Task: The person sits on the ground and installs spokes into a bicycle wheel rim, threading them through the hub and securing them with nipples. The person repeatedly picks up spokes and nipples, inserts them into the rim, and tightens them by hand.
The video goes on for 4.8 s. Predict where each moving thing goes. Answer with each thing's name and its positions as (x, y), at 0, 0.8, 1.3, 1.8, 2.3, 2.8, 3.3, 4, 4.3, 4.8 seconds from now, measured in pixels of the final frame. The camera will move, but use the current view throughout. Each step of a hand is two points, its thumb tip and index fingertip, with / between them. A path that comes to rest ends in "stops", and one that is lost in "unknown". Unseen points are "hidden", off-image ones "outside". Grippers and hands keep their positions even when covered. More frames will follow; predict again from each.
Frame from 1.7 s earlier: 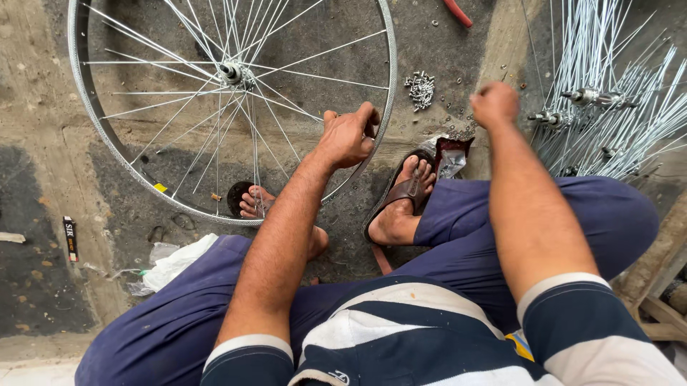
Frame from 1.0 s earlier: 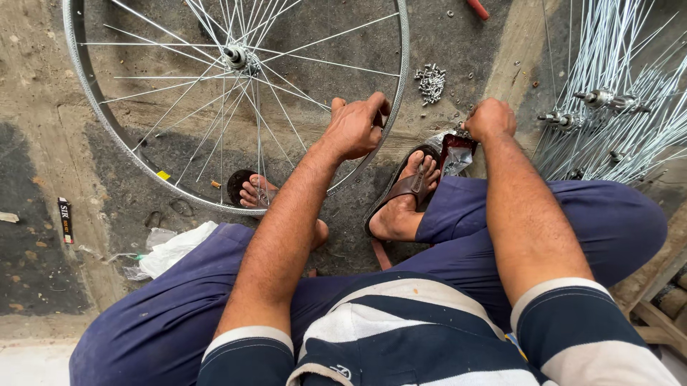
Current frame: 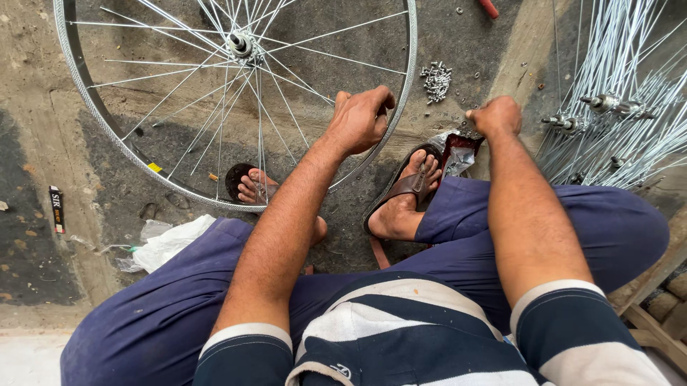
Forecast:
small metal spoke nipple: hidden hidden hidden hidden hidden (400, 112) (379, 97) (383, 99) (383, 112) (385, 129)
left hand: (379, 115)/(389, 106) (400, 86)/(403, 81) (374, 178)/(370, 166) (379, 156)/(377, 146) (380, 154)/(378, 143) (396, 114)/(402, 103) (372, 87)/(376, 84) (377, 107)/(382, 97) (379, 115)/(381, 103) (379, 124)/(378, 112)
right hand: (468, 116)/(479, 114) (474, 93)/(480, 90) (459, 116)/(473, 111) (477, 107)/(471, 97) (467, 115)/(460, 110) (404, 119)/(406, 109) (390, 109)/(382, 99) (391, 106)/(385, 96) (390, 124)/(391, 118) (391, 130)/(406, 123)

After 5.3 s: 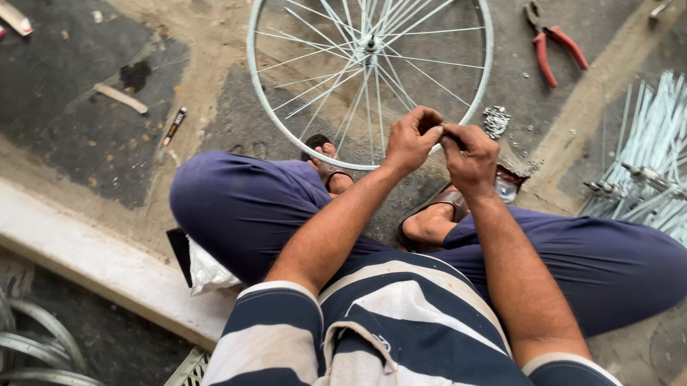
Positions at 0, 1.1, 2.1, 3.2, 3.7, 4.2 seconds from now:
silver spoked bicycle wheel: (368, 48) (361, 44) (328, 62) (365, 36) (363, 38) (372, 38)
small metal spoke nipple: (442, 129) (429, 154) (425, 139) hidden hidden hidden
left hand: (440, 127)/(440, 120) (421, 133)/(415, 130) (426, 120)/(420, 113) (438, 113)/(427, 100) (426, 112)/(414, 100) (428, 118)/(421, 100)
right hand: (445, 136)/(447, 127) (434, 154)/(436, 148) (429, 138)/(439, 133) (433, 129)/(435, 121) (426, 127)/(427, 122) (427, 128)/(429, 124)

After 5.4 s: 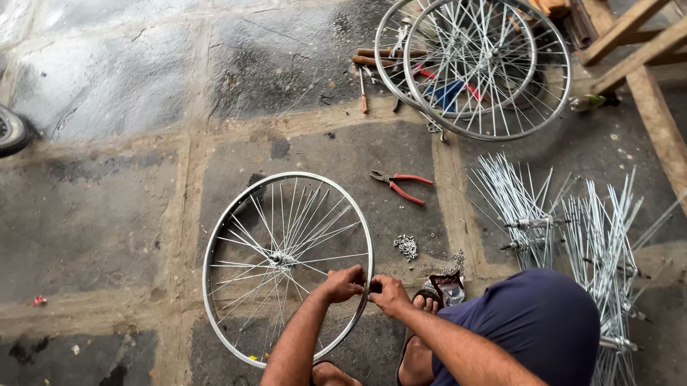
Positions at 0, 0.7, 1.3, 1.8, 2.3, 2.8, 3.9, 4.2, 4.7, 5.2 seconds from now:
silver spoked bicycle wheel: (284, 264) (280, 264) (278, 265) (279, 269) (266, 285) (202, 286) (271, 275) (280, 260) (293, 259) (306, 257)
left hand: (362, 291)/(361, 280) (362, 290)/(361, 277) (362, 292)/(361, 283) (365, 294)/(364, 279) (353, 324)/(349, 321) (159, 257)/(162, 275) (222, 267)/(240, 224) (237, 235)/(248, 211) unknown
right hand: (369, 297)/(371, 289) (369, 297)/(369, 291) (368, 298)/(368, 292) (372, 299)/(371, 291) (373, 298)/(365, 295) (341, 319)/(342, 305) (292, 318)/(295, 306) (291, 296)/(296, 296) (322, 261)/(322, 262) (336, 290)/(315, 280)

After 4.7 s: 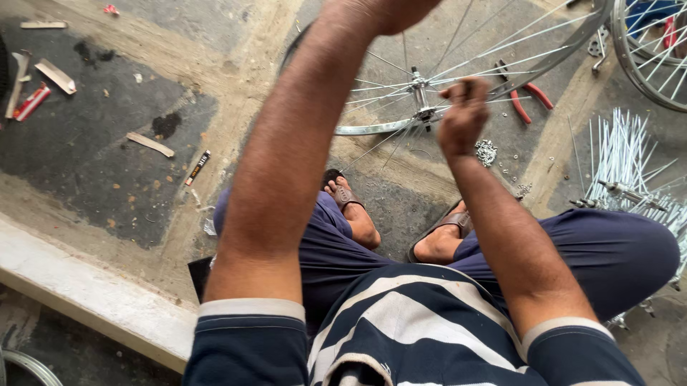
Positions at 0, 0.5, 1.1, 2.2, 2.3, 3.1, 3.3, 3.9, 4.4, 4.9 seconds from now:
silver spoked bicycle wheel: (433, 64) (436, 73) (448, 65) (345, 84) (338, 80) (347, 80) (351, 86) (339, 98) (337, 88) (337, 88)
right hand: (461, 83)/(458, 84) (441, 125)/(434, 100) (430, 129)/(438, 123) (439, 117)/(442, 112) (434, 124)/(434, 119) (400, 177)/(404, 178) (398, 184)/(399, 178) (386, 188)/(388, 170) (386, 118)/(380, 102) (387, 86)/(390, 90)

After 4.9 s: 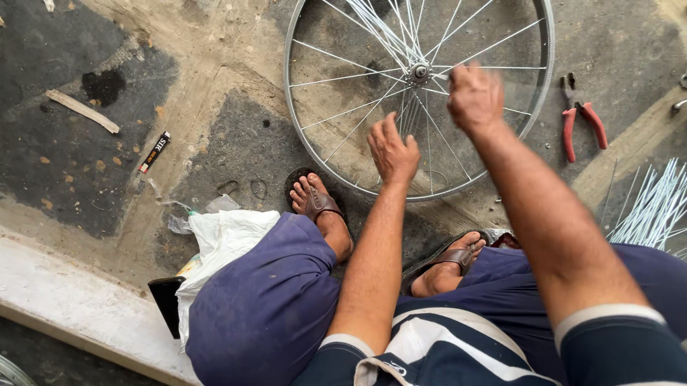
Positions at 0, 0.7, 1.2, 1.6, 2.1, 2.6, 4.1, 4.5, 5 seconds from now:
silver spoked bicycle wheel: (419, 74) (419, 74) (419, 74) (419, 74) (419, 74) (419, 74) (395, 116) (394, 118) (399, 120)
left hand: (409, 137)/(392, 114) (412, 132)/(403, 127) (400, 129)/(399, 123) (402, 129)/(400, 123) (415, 129)/(403, 129) (392, 135)/(383, 130) (411, 137)/(400, 140) (411, 139)/(399, 144) (411, 144)/(399, 149)
right hand: (455, 79)/(455, 83) (418, 121)/(421, 110) (448, 115)/(453, 101) (409, 134)/(412, 132) (410, 148)/(417, 147) (439, 167)/(445, 166) (468, 166)/(482, 163) (468, 167)/(483, 164) (467, 171)/(480, 170)

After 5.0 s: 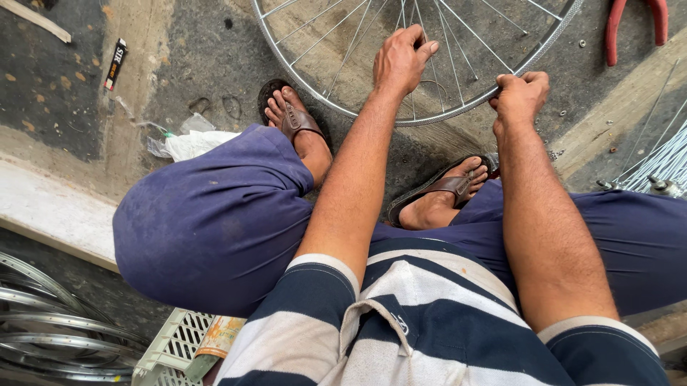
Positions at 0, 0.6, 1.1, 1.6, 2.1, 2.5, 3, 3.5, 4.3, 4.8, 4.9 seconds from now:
silver spoked bicycle wheel: (419, 5) outside outside outside outside outside (482, 9) (482, 12) outside outside outside
left hand: (435, 44)/(419, 51) (444, 83)/(434, 78) (454, 93)/(449, 66) (456, 102)/(451, 80) (469, 125)/(463, 111) (458, 127)/(450, 117) (470, 122)/(463, 113) (472, 126)/(465, 117) (475, 117)/(472, 109) (496, 112)/(501, 106) (498, 113)/(501, 109)
right hand: (503, 80)/(520, 77) (505, 75)/(519, 81) (628, 58)/(645, 46) outside (536, 156)/(544, 133) (523, 148)/(520, 146) (560, 189)/(561, 188) (551, 180)/(553, 177) (627, 176)/(630, 170) (520, 113)/(522, 111) (508, 116)/(511, 113)

